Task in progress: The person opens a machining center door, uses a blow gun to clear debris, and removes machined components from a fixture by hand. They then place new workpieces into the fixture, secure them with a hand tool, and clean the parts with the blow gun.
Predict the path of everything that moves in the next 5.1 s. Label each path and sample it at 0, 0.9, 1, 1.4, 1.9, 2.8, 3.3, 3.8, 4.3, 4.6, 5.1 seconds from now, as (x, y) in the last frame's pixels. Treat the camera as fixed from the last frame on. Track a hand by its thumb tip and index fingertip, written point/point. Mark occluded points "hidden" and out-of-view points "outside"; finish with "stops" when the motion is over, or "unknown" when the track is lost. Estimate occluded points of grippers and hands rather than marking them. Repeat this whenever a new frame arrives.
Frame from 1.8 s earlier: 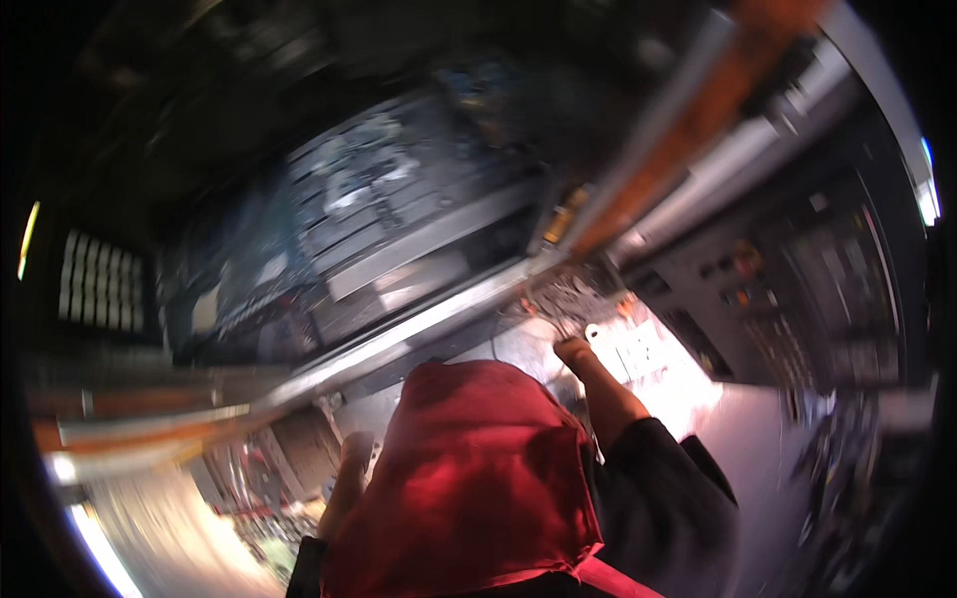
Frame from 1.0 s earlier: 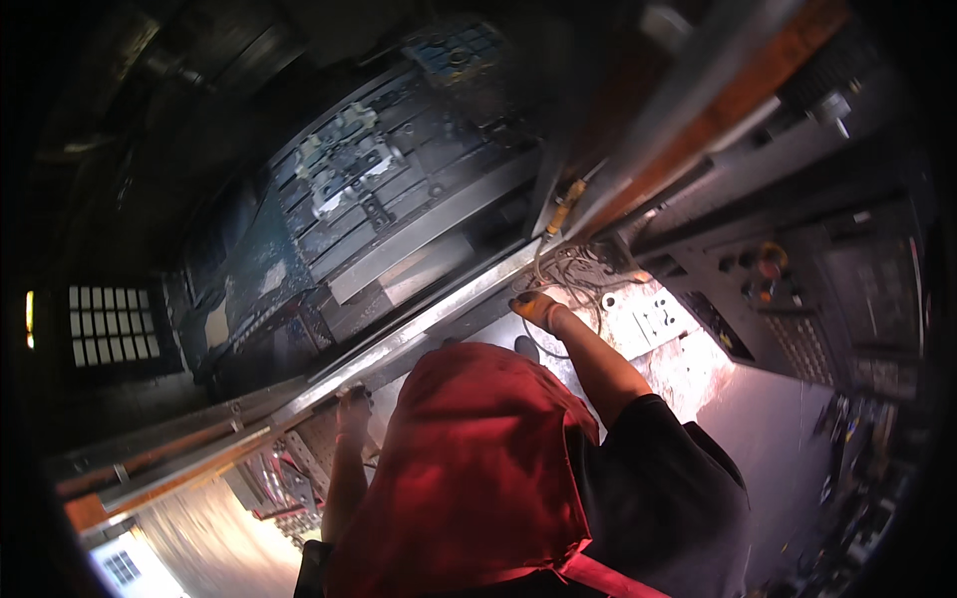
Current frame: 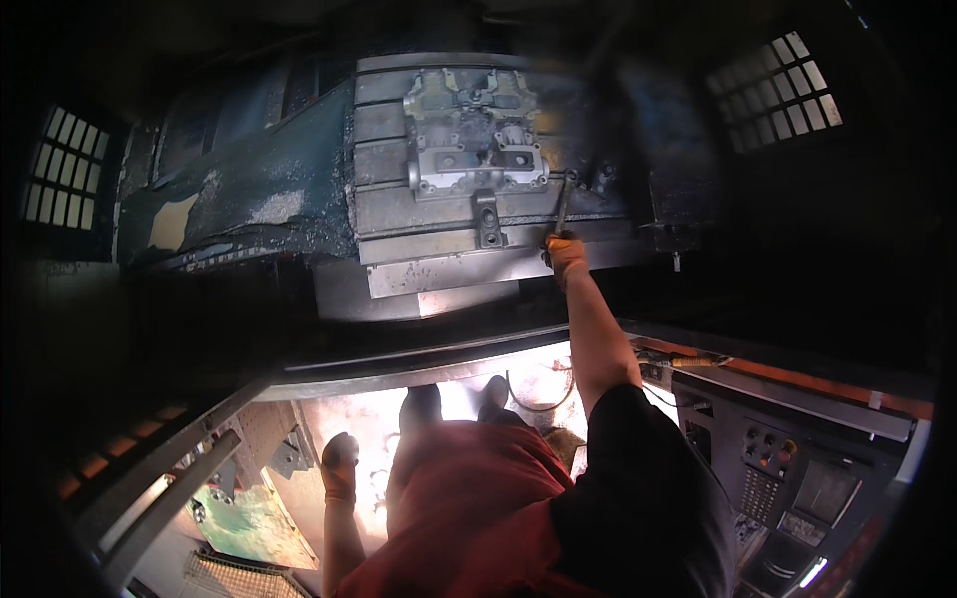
steel wrench: (564, 206) (431, 184) (448, 212) (557, 171) (522, 114) (444, 79) (502, 82) (525, 123) (552, 174) stops
steel hex nut: (476, 96) (476, 96) (476, 96) (476, 96) (476, 96) (440, 120) (458, 97) stops
left hand: (347, 444)/(346, 435) (364, 464)/(365, 456) (374, 461)/(374, 453) (410, 227)/(398, 201) (443, 152)/(437, 134) (447, 159)/(440, 152) (446, 166)/(436, 152) (443, 154)/(439, 148) (440, 175)/(434, 161) stops
right hand: (547, 240)/(546, 239) (360, 228)/(370, 230) (437, 231)/(420, 235) (542, 205)/(534, 204) (592, 100)/(579, 89) (437, 28)/(440, 37) (491, 96)/(500, 92) (533, 136)/(555, 129) (477, 169)/(511, 128) (497, 174)/(535, 132) (480, 174)/(509, 132)

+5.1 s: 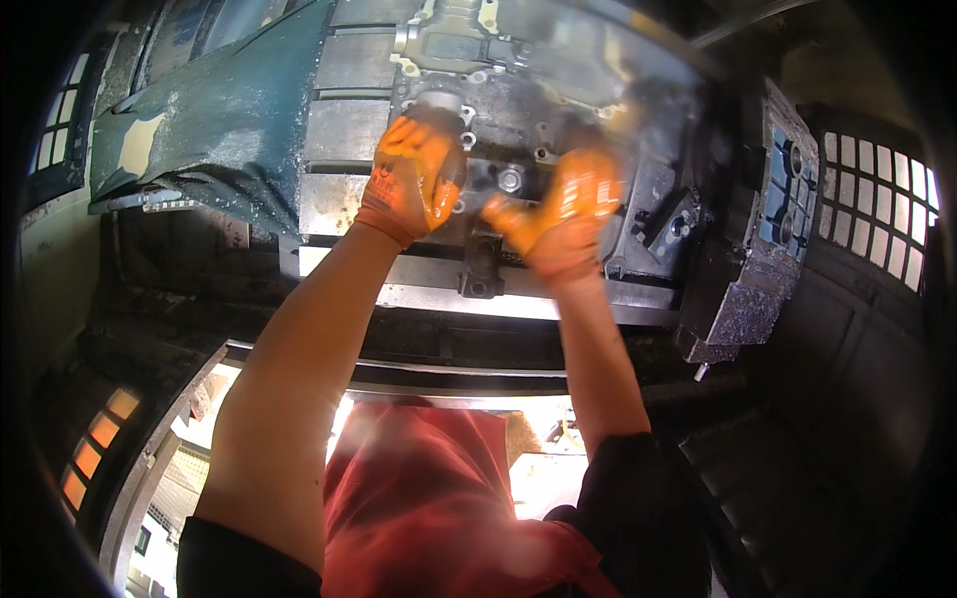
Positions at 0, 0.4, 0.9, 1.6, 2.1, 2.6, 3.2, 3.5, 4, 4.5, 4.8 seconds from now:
steel hex nut: (510, 178) (513, 180) (506, 179) (519, 199) hidden hidden hidden hidden hidden hidden hidden
left hand: (452, 177)/(457, 145) (450, 177)/(456, 142) (452, 173)/(452, 147) (455, 175)/(456, 143) (452, 168)/(453, 142) (454, 174)/(457, 146) (463, 175)/(447, 149) (463, 177)/(453, 149) (454, 170)/(453, 139) (484, 203)/(498, 147) (483, 202)/(492, 147)
right hand: (516, 199)/(592, 152) (479, 202)/(540, 146) (501, 198)/(507, 161) (524, 196)/(528, 160) (575, 256)/(630, 237) (608, 65)/(657, 54) (520, 66)/(565, 41) (544, 49)/(562, 38) (616, 227)/(632, 210) (632, 178)/(640, 168) (629, 167)/(630, 168)

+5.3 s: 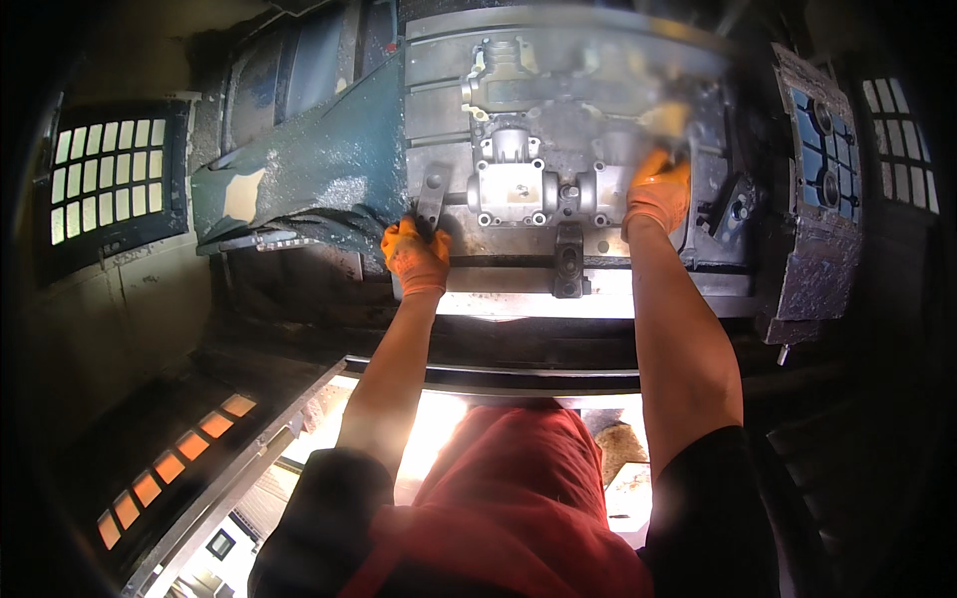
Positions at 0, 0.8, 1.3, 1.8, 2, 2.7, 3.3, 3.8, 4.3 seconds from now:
steel clamp bar with holes: (429, 206) (433, 225) stops
steel clamp bar with holes: (553, 88) (565, 88) (418, 95) (415, 110) (429, 94) (427, 106) stops
cast aluminum housing: (616, 185) (616, 185) (616, 185) (616, 185) (616, 185) (633, 184) (623, 183) (622, 187) (478, 278)
left hand: (439, 232)/(417, 224) (560, 100)/(568, 69) (432, 121)/(414, 116) (431, 135)/(412, 131) (439, 117)/(421, 115) (550, 195)/(509, 143) (551, 189)/(521, 155) (550, 195)/(523, 163) (453, 272)/(486, 247)
right hand: (663, 147)/(683, 153) (659, 154)/(678, 168) (661, 152)/(681, 162) (659, 152)/(679, 160) (660, 151)/(679, 159) (624, 154)/(674, 150) (590, 171)/(651, 151) (635, 174)/(656, 162) (491, 304)/(521, 219)

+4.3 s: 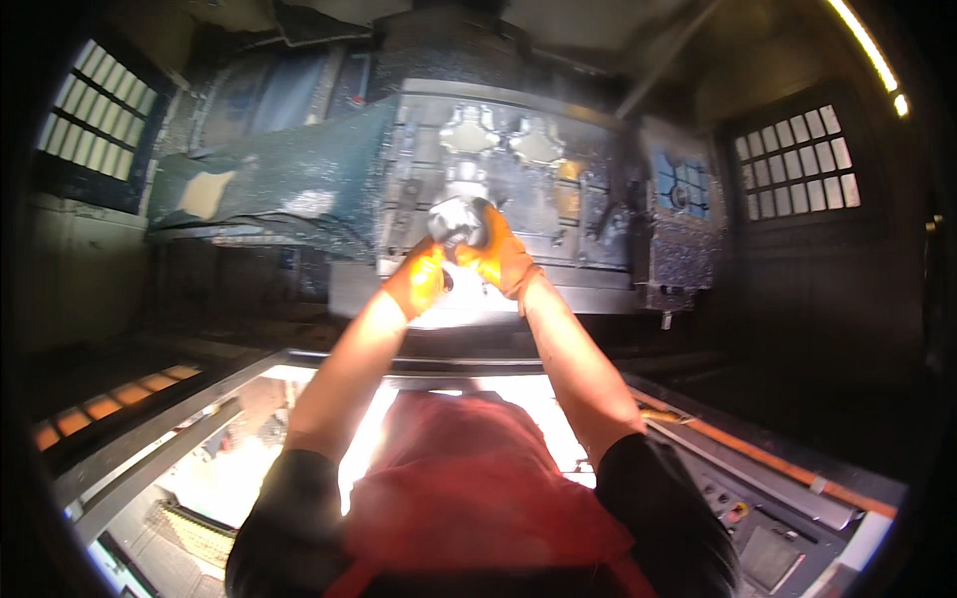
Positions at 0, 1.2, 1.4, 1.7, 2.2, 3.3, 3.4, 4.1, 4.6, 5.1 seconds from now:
yellow blow gun with long nozzle: (661, 417) (691, 435) (688, 482) (633, 513) (545, 534) (425, 505) (421, 566) (389, 515) (365, 512) (397, 521)
cast aluminum housing: (461, 224) (284, 278) (273, 274) (271, 265) (312, 214) (291, 272) (294, 272) (285, 259) (299, 248) (295, 247)
left hand: (437, 228)/(455, 221) (257, 259)/(288, 245) (250, 258)/(283, 246) (276, 250)/(267, 231) (306, 196)/(290, 190) (282, 260)/(294, 246) (257, 256)/(281, 237) (246, 248)/(267, 226) (263, 240)/(284, 220) (262, 244)/(283, 224)
right hand: (458, 253)/(478, 206) (639, 374)/(639, 378) (614, 412)/(631, 404) (596, 470)/(590, 461) (530, 470)/(527, 461) (451, 426)/(456, 416) (444, 466)/(446, 452) (426, 441)/(432, 435) (418, 433)/(426, 423) (440, 452)/(444, 442)

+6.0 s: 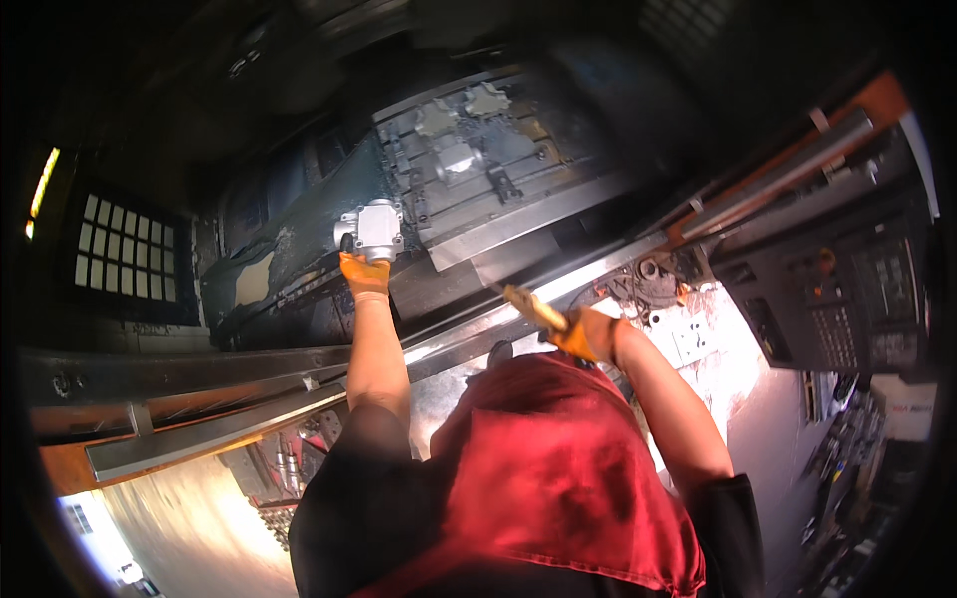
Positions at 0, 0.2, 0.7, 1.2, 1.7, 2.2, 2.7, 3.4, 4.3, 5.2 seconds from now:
yellow blow gun with long nozzle: (538, 309) (578, 319) (639, 377) (698, 410) (620, 511) (678, 459) (652, 503) (691, 406) (625, 378) (599, 339)
cast aluminum housing: (371, 230) (396, 227) (477, 245) (628, 287) (700, 401) (658, 351) (682, 385) (692, 395) stops
left hand: (346, 232)/(355, 215) (363, 228)/(375, 203) (425, 234)/(433, 204) (598, 255)/(605, 256) (693, 393)/(692, 392) (646, 338)/(642, 336) (654, 386)/(655, 380) (541, 327)/(522, 305) (476, 154)/(439, 149) (473, 156)/(438, 153)
right hand: (556, 340)/(559, 341) (583, 359)/(587, 357) (643, 399)/(643, 403) (688, 430)/(689, 417) (614, 506)/(616, 503) (667, 462)/(674, 449) (643, 497)/(642, 493) (682, 417)/(678, 406) (615, 398)/(622, 384) (585, 360)/(594, 341)

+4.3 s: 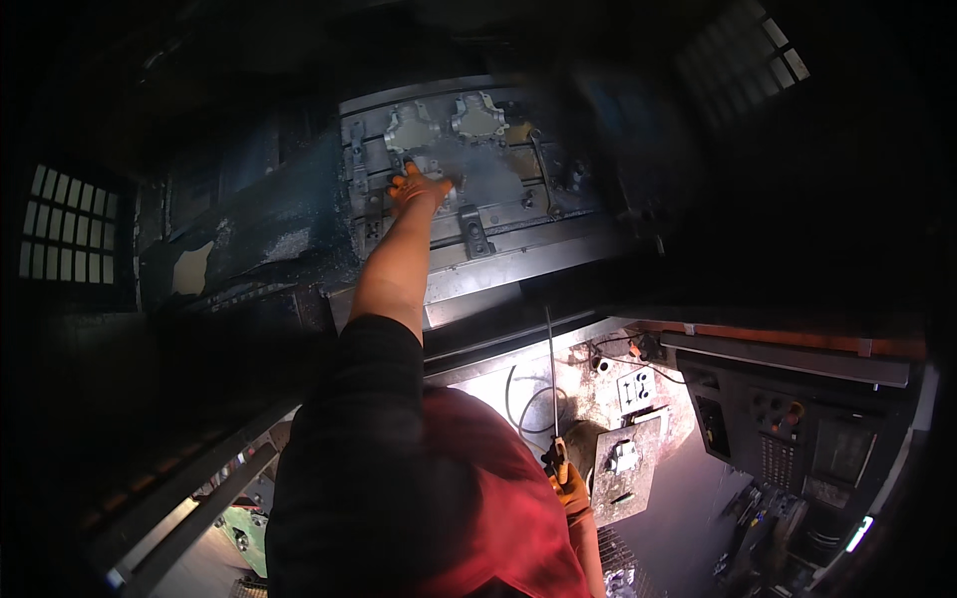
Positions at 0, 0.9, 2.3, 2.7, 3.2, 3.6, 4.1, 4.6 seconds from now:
yellow blow gun with long nozzle: (561, 460) (543, 431) (504, 254) (474, 188) (486, 196) (475, 185) (464, 278) (401, 329)
cast aluminum housing: (425, 182) (428, 184) (444, 203) (438, 202) (432, 202) (417, 194) (283, 188) (246, 222)
left hand: (454, 185)/(412, 166) (451, 183)/(411, 168) (415, 191)/(409, 199) (412, 195)/(410, 194) (410, 198)/(414, 203) (367, 206)/(378, 195) (281, 195)/(288, 183) (221, 220)/(234, 204)
right hand: (547, 480)/(556, 463) (525, 453)/(538, 428) (491, 278)/(495, 261) (456, 205)/(482, 185) (460, 208)/(482, 201) (454, 201)/(476, 185) (464, 304)/(459, 276) (419, 355)/(424, 352)

